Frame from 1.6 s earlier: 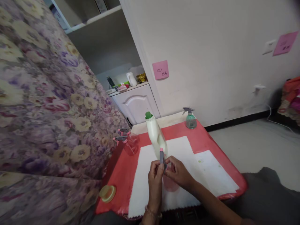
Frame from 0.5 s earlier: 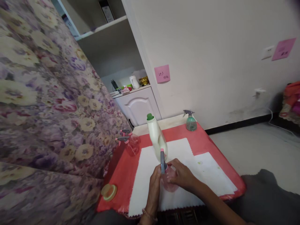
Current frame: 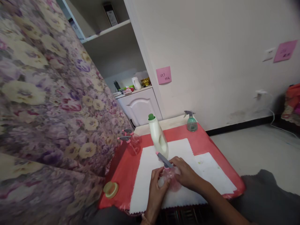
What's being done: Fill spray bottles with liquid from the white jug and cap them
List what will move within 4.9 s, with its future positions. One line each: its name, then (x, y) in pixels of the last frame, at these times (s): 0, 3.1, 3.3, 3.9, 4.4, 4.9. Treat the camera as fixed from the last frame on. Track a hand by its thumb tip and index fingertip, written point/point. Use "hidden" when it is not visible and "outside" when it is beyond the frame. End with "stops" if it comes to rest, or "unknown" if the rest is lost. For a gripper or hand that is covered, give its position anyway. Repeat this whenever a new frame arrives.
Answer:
pink spray bottle with grey trigger: (172, 178) (128, 159) stops
left hand: (169, 178)/(166, 168) (134, 162)/(124, 157) (133, 162)/(125, 157) (133, 160)/(125, 159) (133, 161)/(125, 160) (135, 168)/(131, 163)

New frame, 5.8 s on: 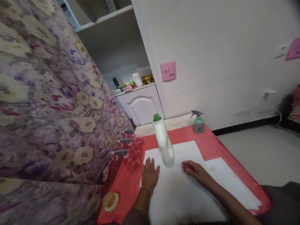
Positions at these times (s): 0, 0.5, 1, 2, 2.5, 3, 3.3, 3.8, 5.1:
green spray bottle body: (199, 126) (199, 126) (199, 126) (198, 124) (201, 123) (199, 144) (197, 168) (188, 186) (187, 190)
grey spray head with green trigger: (197, 113) (197, 113) (197, 113) (196, 112) (202, 110) (199, 127) (195, 146) (182, 168) (180, 170)
left hand: (157, 167)/(152, 159) (157, 166)/(153, 159) (156, 165)/(152, 159) (154, 168)/(151, 161) (154, 167)/(152, 160) (155, 164)/(153, 158) (156, 166)/(153, 160) (165, 194)/(163, 184) (191, 193)/(180, 173)
right hand: (185, 171)/(182, 165) (172, 217)/(164, 203) outside/(160, 212) (196, 127)/(199, 119) (198, 125)/(203, 118) unknown

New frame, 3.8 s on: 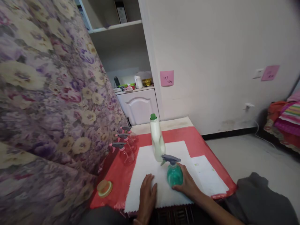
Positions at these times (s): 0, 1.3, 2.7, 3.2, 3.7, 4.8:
left hand: (155, 183)/(154, 176) (177, 180)/(169, 164) (171, 160)/(172, 162) (171, 161)/(171, 159) stops
right hand: (175, 187)/(176, 164) (178, 184)/(176, 169) (175, 173)/(173, 164) (168, 166)/(171, 164) stops

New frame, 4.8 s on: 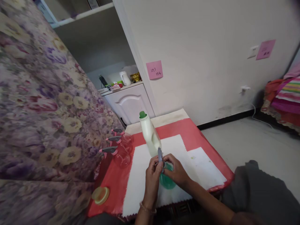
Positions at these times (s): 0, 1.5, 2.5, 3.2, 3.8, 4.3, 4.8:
grey spray head with green trigger: (160, 157) (160, 157) (158, 155) (148, 156) (146, 156) (149, 175) (145, 177)
left hand: (162, 162)/(163, 159) (162, 162)/(164, 161) (160, 160)/(161, 158) (150, 162)/(151, 158) (150, 163)/(152, 160) (154, 189)/(152, 175) (146, 184)/(146, 183)
right hand: (162, 169)/(163, 163) (162, 169)/(162, 166) (163, 171)/(161, 160) (165, 180)/(164, 162) (166, 180)/(165, 163) (166, 183)/(164, 164) (167, 187)/(165, 165)

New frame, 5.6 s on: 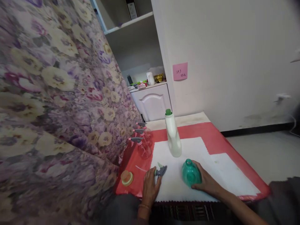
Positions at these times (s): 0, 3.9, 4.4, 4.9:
green spray bottle body: (191, 174) (177, 106) (177, 103) (178, 101)
right hand: (192, 186)/(191, 161) (185, 107)/(175, 100) (187, 103)/(175, 97) (188, 101)/(176, 95)

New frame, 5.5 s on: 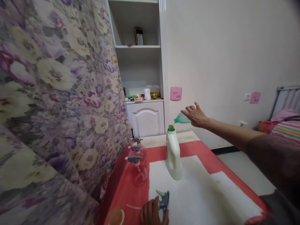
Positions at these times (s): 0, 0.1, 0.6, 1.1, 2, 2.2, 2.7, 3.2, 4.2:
green spray bottle body: (183, 117) (183, 117) (183, 117) (183, 117) (181, 117) (180, 118) (178, 118) (175, 121) (176, 123)
right hand: (193, 118)/(182, 111) (193, 118)/(182, 111) (193, 117)/(181, 111) (193, 116)/(181, 110) (191, 116)/(179, 111) (189, 116)/(178, 111) (186, 116)/(175, 113) (180, 118)/(171, 116) (179, 121)/(172, 118)

